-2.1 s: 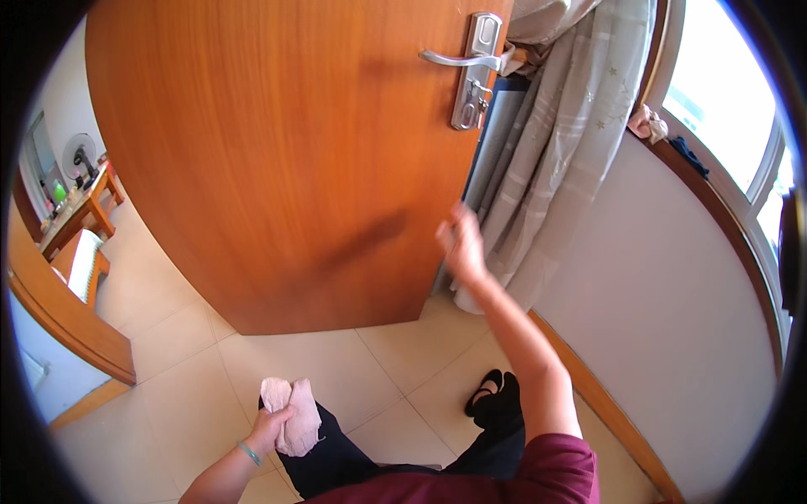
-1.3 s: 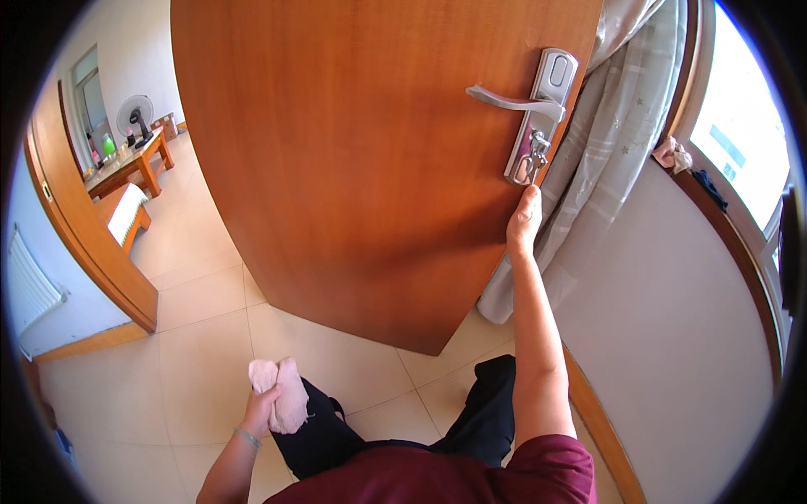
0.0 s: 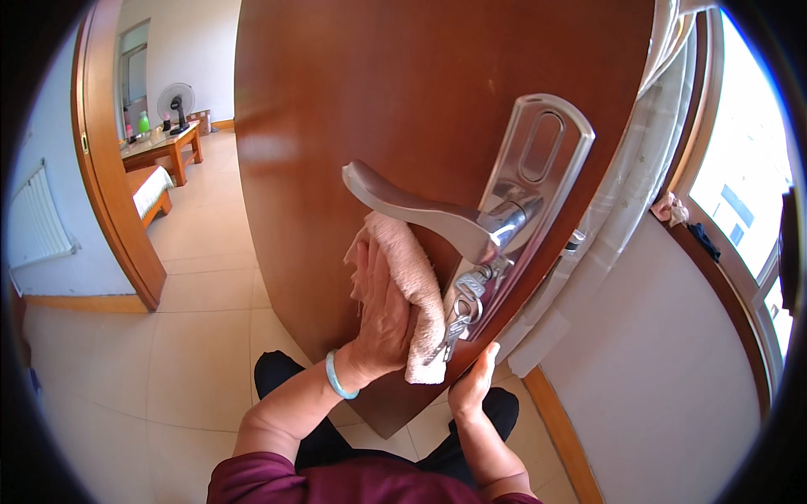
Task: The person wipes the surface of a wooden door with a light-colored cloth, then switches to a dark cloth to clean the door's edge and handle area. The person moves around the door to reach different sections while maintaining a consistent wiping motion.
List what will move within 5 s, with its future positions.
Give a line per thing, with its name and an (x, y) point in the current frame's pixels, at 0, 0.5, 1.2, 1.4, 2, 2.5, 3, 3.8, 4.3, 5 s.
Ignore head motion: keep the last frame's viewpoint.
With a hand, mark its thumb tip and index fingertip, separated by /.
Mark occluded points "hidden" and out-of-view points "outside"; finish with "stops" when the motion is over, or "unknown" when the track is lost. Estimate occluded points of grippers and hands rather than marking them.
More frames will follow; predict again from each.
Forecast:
light pink cloth: (406, 287) (437, 157) (279, 185) (299, 210) (427, 220) (396, 84) (269, 140) (394, 46) (432, 130) (419, 362)
wooden door with metal handle: (403, 176) (402, 192) (406, 216) (403, 225) (404, 182) (394, 182) (398, 173) (406, 171) (395, 236) (392, 239)
left hand: (442, 311)/(406, 240) (457, 180)/(452, 113) (277, 161)/(269, 159) (292, 185)/(286, 184) (448, 247)/(438, 176) (430, 99)/(417, 36) (275, 121)/(262, 114) (412, 47)/outside (444, 106)/(452, 30) (450, 388)/(439, 354)
right hand: (492, 344)/(469, 320) (506, 339)/(488, 317) (502, 364)/(492, 337) (499, 351)/(478, 332) (499, 356)/(485, 332) (518, 361)/(511, 336) (475, 379)/(498, 355) (494, 342)/(472, 339) (505, 342)/(482, 326) (508, 334)/(483, 318)

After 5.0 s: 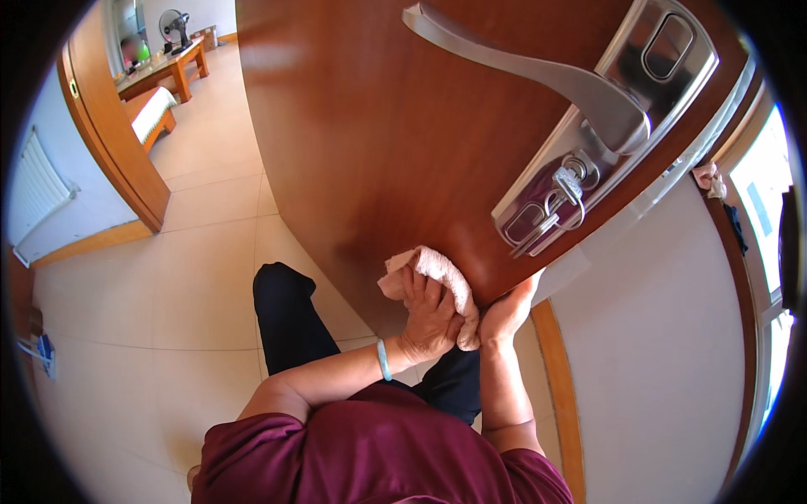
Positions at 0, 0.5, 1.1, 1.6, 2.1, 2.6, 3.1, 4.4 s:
light pink cloth: (435, 283) (450, 204) (439, 226) (342, 126) (340, 242) (395, 83) (340, 28) (347, 41)
wooden door with metal handle: (416, 139) (415, 123) (424, 106) (438, 113) (439, 99) (430, 93) (438, 102) (456, 70)
left hand: (467, 317)/(459, 277) (507, 255)/(460, 173) (485, 275)/(462, 211) (359, 114)/(343, 86) (317, 214)/(324, 216) (497, 103)/(474, 22) (376, 17)/outside (395, 31)/outside
right hand: (541, 267)/(513, 242) (516, 264)/(512, 240) (512, 280)/(511, 253) (536, 297)/(529, 268) (537, 287)/(532, 260) (532, 284)/(517, 253) (547, 293)/(540, 262) (529, 299)/(519, 261)

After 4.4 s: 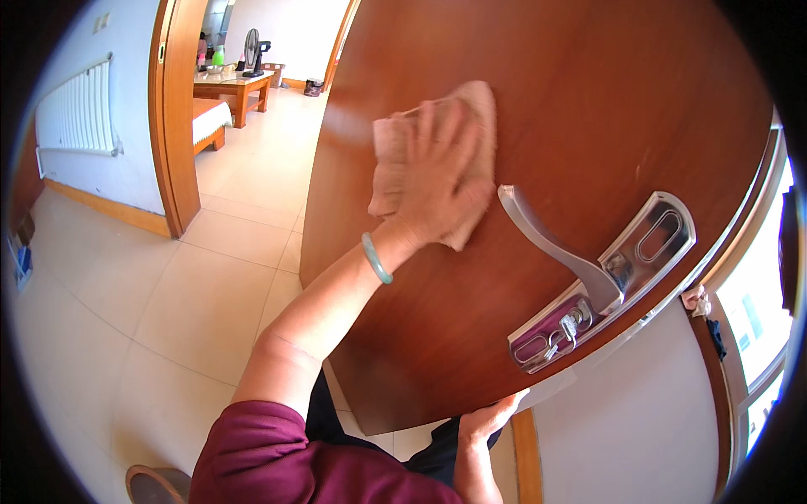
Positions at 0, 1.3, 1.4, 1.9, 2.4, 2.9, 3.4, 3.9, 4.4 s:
light pink cloth: (439, 161) (476, 170) (453, 132) (353, 125) (407, 220) (480, 348) (409, 242) (334, 208) (387, 264)
wooden door with metal handle: (504, 202) (493, 208) (487, 202) (498, 222) (502, 252) (487, 232) (495, 239) (493, 258) (496, 273)
left hand: (476, 166)/(465, 116) (522, 176)/(517, 117) (504, 135)/(499, 85) (365, 103)/(356, 96) (414, 189)/(402, 191) (516, 385)/(523, 358) (429, 235)/(412, 211) (323, 176)/(329, 174) (385, 242)/(388, 241)
right hand: (523, 393)/(519, 363) (524, 391)/(529, 368) (516, 392)/(524, 372) (560, 386)/(555, 358) (544, 383)/(541, 366) (540, 366)/(529, 345) (560, 382)/(553, 360) (575, 386)/(571, 364) (561, 382)/(554, 361)

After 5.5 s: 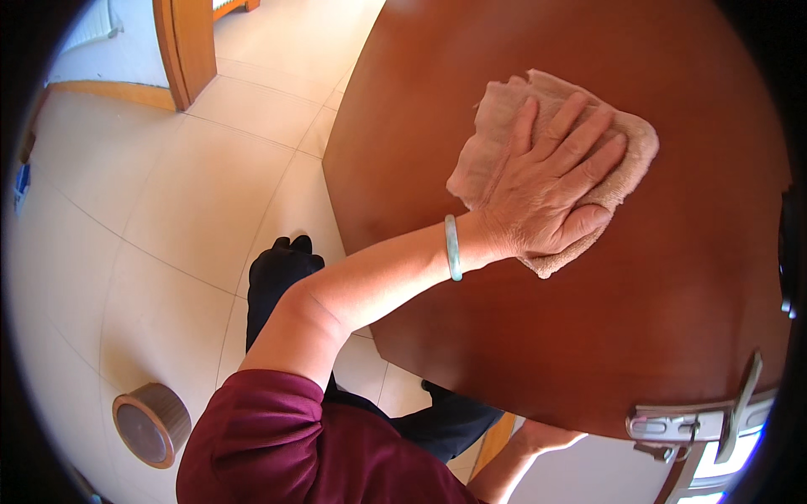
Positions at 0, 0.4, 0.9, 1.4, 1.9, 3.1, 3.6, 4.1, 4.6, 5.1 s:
light pink cloth: (549, 164) (438, 113) (355, 237) (372, 259) (462, 185) (377, 250) (382, 325) (399, 298) (407, 233) (582, 169)
wooden door with metal handle: (555, 220) (522, 216) (533, 218) (546, 219) (561, 221) (501, 238) (510, 221) (524, 234) (557, 176) (524, 171)
left hand: (605, 216)/(615, 146) (467, 112)/(449, 69) (346, 217)/(355, 217) (354, 230)/(365, 235) (473, 142)/(468, 161) (363, 221)/(383, 221) (365, 293)/(381, 293) (377, 271)/(389, 274) (413, 213)/(391, 179) (713, 288)/(724, 145)
right hand: (591, 419)/(597, 386) (609, 413)/(610, 387) unknown

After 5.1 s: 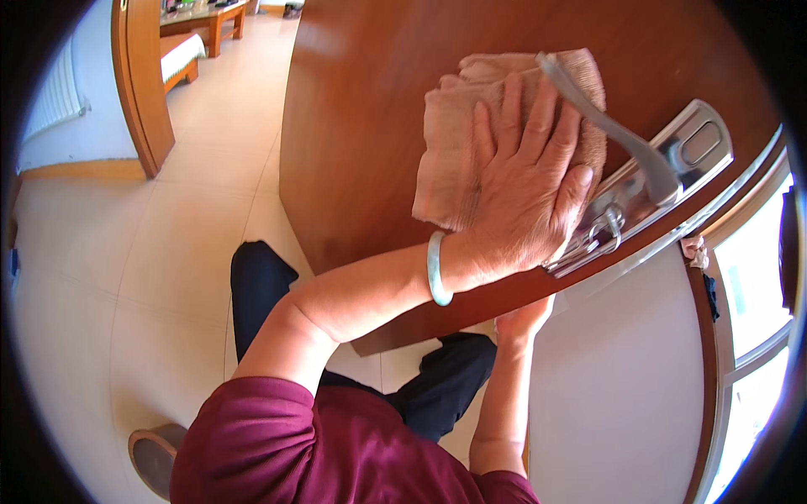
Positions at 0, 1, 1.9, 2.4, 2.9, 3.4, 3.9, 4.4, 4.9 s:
light pink cloth: (498, 145) (382, 320) (392, 340) (391, 329) (461, 329) (539, 343) (624, 320) (519, 293) (559, 307)
wooden door with metal handle: (473, 157) (447, 199) (437, 153) (485, 130) (512, 124) (512, 124) (507, 111) (605, 147) (597, 167)
left hand: (584, 176)/(569, 110) (356, 299)/(373, 298) (377, 325)/(390, 311) (375, 304)/(382, 309) (465, 311)/(477, 306) (506, 312)/(515, 273) (476, 304)/(494, 261) (527, 291)/(572, 270) (684, 150)/(627, 107)
right hand: (548, 272)/(537, 254) (577, 275)/(579, 258) (566, 252)/(566, 242) (530, 277)/(523, 271) (503, 356)/(524, 312) (568, 346)/(565, 328) (625, 331)/(641, 330) (494, 296)/(535, 292) (552, 312)/(563, 296)

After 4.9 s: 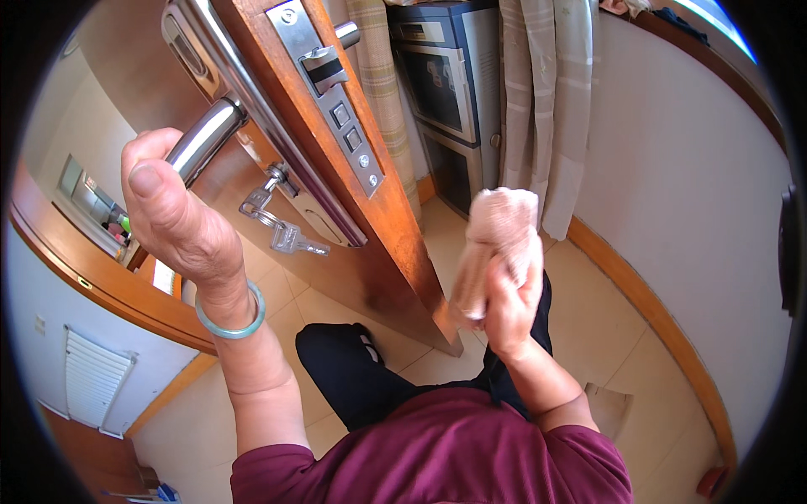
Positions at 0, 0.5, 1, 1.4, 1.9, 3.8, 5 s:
light pink cloth: (497, 246) (424, 293) (418, 226) (438, 259) (449, 259) (473, 243) (476, 259)
wooden door with metal handle: (271, 164) (262, 146) (295, 135) (299, 133) (307, 112) hidden (314, 56)
left hand: (135, 172)/(186, 136) (105, 219)/(160, 170) (155, 141)/(197, 111) (141, 147)/(194, 125) (188, 108)/(230, 101) unknown
right hand: (490, 259)/(492, 229) (419, 339)/(415, 309) (410, 269)/(410, 246) (417, 294)/(420, 274) (435, 280)/(437, 254) (461, 265)/(465, 248) (483, 242)/(477, 239)

